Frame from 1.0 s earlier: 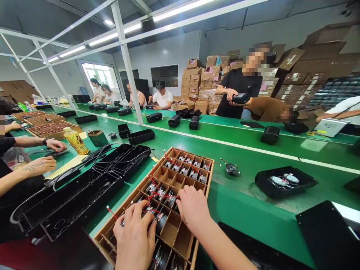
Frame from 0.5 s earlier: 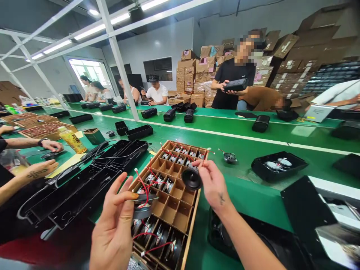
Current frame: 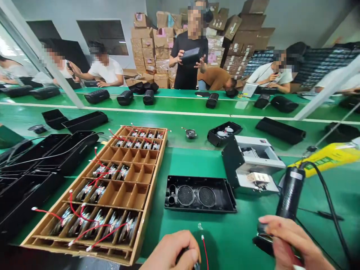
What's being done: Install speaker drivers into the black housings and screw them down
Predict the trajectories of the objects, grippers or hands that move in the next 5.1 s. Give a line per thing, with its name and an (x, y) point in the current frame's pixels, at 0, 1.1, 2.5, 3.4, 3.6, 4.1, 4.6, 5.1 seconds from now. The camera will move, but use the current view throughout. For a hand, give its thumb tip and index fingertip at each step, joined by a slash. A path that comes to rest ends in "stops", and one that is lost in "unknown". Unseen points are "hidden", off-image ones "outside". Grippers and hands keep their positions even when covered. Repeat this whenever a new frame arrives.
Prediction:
round speaker driver with red wire: hidden (180, 250) (190, 194) (184, 192) (183, 192) (190, 190) (189, 193) (189, 194)
round speaker driver with red wire: (269, 240) (242, 250) (225, 185) (234, 181) (234, 189) (218, 187) (210, 190) (207, 191)
right hand: (273, 235)/(268, 232) (251, 264)/(234, 241) (227, 192)/(226, 180) (241, 187)/(237, 177) (245, 194)/(236, 181) (221, 194)/(219, 183) (214, 199)/(209, 188) (210, 200)/(206, 189)

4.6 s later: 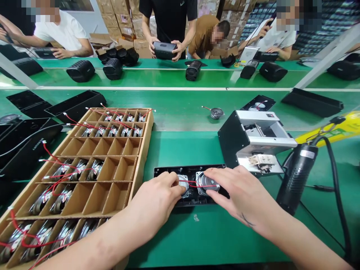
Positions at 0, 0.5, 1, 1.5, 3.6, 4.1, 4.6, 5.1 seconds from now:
round speaker driver with red wire: (206, 182) (203, 183) (203, 184) (203, 184) (221, 196) stops
black speaker housing: (191, 185) (191, 185) (191, 185) (191, 185) (191, 184) (196, 197) (197, 196) (199, 195)
left hand: (178, 192)/(182, 194) (175, 194)/(180, 181) (177, 194)/(179, 186) (177, 194)/(181, 182) (195, 199)/(213, 183) (198, 215)/(220, 202) (200, 220)/(217, 203) (201, 217)/(216, 202)
right hand: (210, 189)/(205, 177) (206, 189)/(201, 178) (204, 191)/(200, 178) (203, 190)/(200, 178) unknown

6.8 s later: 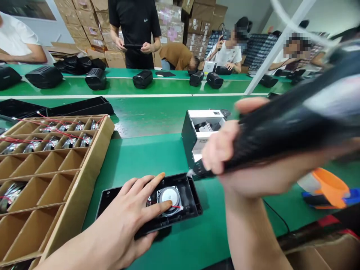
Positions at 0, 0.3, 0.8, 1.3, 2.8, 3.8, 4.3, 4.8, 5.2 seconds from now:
black speaker housing: (151, 204) (156, 204) (158, 207) (161, 209) (159, 209) (158, 209) (170, 208) stops
black electric screwdriver: (281, 131) (313, 108) (286, 139) (170, 156) (139, 159) hidden hidden (211, 131) (183, 127)
left hand: (148, 225)/(174, 205) (155, 224)/(178, 208) (141, 235)/(169, 205) (151, 238)/(171, 206) (152, 238)/(170, 204) (127, 236)/(147, 199) (145, 236)/(163, 203) (141, 236)/(162, 206) (142, 235)/(164, 203)

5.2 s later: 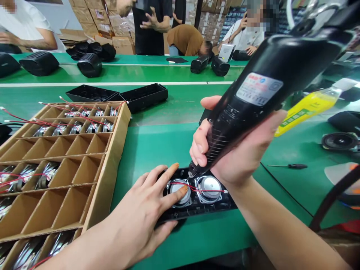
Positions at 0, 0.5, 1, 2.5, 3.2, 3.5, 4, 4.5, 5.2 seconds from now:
black speaker housing: (193, 192) (194, 193) (194, 193) (193, 193) (198, 192) (201, 191) (200, 196) (192, 199) (191, 199)
black electric screwdriver: (253, 97) (229, 110) (224, 113) (202, 138) outside outside hidden (183, 123) (170, 129)
right hand: (283, 91)/(204, 102) (281, 106)/(193, 110) (262, 108)/(192, 110) (238, 141)/(173, 141) unknown

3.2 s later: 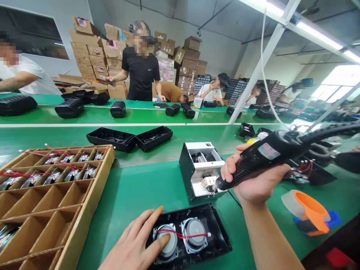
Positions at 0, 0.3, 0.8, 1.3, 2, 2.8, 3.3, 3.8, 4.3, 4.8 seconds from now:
black speaker housing: (179, 241) (181, 240) (179, 246) (172, 250) (171, 251) (174, 248) (174, 248) (172, 249) (180, 241) (183, 238)
black electric screwdriver: (259, 159) (260, 164) (207, 183) (154, 188) (148, 187) (150, 189) (149, 191) (144, 193) (258, 160) (261, 161)
right hand: (297, 162)/(239, 149) (304, 167)/(240, 149) (261, 157)/(202, 145) (179, 182)/(141, 170) (162, 182)/(137, 176) (167, 190)/(135, 188) (163, 194)/(131, 192) (159, 194)/(127, 190) (304, 152)/(247, 138) (301, 165)/(241, 149)

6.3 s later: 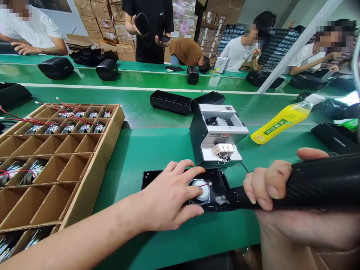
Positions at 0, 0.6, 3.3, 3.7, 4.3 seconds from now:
black speaker housing: (186, 191) (185, 193) hidden (185, 184) (184, 194)
black electric screwdriver: (307, 185) (289, 180) hidden hidden (335, 96)
black speaker housing: (170, 102) (170, 102) hidden (154, 132) (153, 141)
left hand: (203, 213)/(199, 198) (193, 223)/(200, 199) unknown
right hand: outside/(305, 152) (358, 191)/(286, 152) unknown

